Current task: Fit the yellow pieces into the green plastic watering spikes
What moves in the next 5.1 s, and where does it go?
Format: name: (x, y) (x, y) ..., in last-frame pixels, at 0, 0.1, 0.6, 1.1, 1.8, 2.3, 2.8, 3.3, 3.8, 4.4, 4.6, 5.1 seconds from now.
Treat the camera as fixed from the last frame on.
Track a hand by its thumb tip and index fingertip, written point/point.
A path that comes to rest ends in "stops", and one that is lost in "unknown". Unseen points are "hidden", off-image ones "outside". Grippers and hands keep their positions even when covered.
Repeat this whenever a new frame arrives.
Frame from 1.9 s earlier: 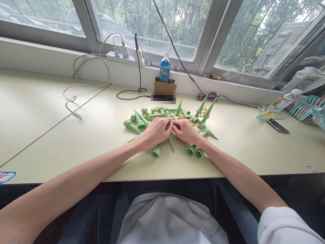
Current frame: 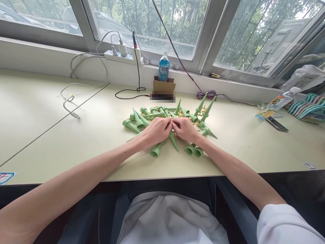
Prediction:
green plastic watering spike: (172, 138) (172, 137) (172, 137) (171, 137) (169, 138) (169, 138) (169, 140) (168, 141) stops

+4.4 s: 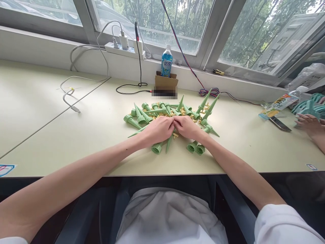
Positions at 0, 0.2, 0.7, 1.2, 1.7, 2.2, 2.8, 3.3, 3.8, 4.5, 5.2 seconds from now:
green plastic watering spike: (170, 140) (169, 140) (170, 140) (169, 139) (168, 134) (166, 129) (164, 125) (163, 121) (164, 120) stops
left hand: (172, 125)/(170, 132) (172, 125)/(170, 131) (172, 125)/(170, 132) (172, 122)/(168, 128) (170, 117)/(167, 123) (169, 111)/(167, 117) (171, 110)/(167, 114) (168, 105)/(165, 108) (167, 104)/(164, 108) (170, 106)/(166, 108) (173, 110)/(168, 111)
right hand: (175, 122)/(178, 127) (175, 122)/(178, 127) (175, 122)/(178, 127) (174, 119)/(178, 126) (173, 116)/(176, 124) (172, 117)/(174, 124) (172, 117)/(172, 122) (174, 115)/(172, 118) (173, 114)/(172, 120) (174, 113)/(173, 118) (173, 113)/(172, 115)

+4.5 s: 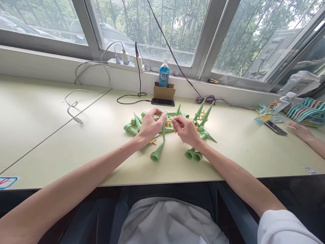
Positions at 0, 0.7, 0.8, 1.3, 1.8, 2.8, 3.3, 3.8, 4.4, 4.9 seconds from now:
left hand: (168, 114)/(165, 117) (171, 118)/(167, 119) (171, 118)/(167, 119) (172, 119)/(168, 120) (172, 119)/(168, 121) (171, 121)/(168, 123) (171, 123)/(169, 125) (173, 119)/(169, 125) (172, 116)/(168, 123) (172, 116)/(168, 123)
right hand: (172, 121)/(172, 125) (172, 121)/(170, 123) (171, 122)/(170, 122) (171, 121)/(170, 123) (170, 123)/(169, 123) (170, 125)/(169, 127) (171, 127)/(171, 132) (170, 123)/(173, 132) (170, 124)/(170, 128) (170, 123)/(173, 132)

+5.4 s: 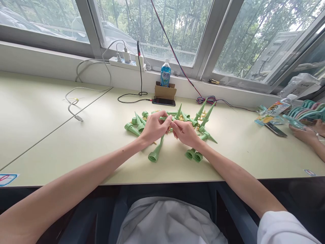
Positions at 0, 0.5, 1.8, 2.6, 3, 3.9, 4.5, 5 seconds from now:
right hand: (171, 123)/(175, 134) (170, 124)/(171, 132) (170, 125)/(174, 138) (170, 126)/(174, 137) (170, 125)/(173, 137) (169, 124)/(175, 128) (170, 124)/(171, 130) (173, 120)/(173, 125)

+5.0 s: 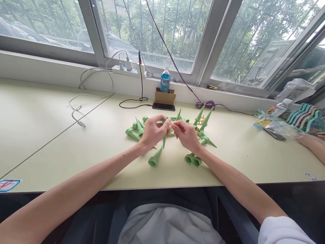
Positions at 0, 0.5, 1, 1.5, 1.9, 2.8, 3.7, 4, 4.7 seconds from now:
right hand: (173, 125)/(173, 130) (174, 124)/(178, 137) (172, 126)/(173, 132) (171, 127)/(172, 125) (173, 125)/(177, 136) (172, 125)/(172, 129) (170, 128)/(171, 129) (173, 125)/(176, 136) (174, 124)/(178, 136)

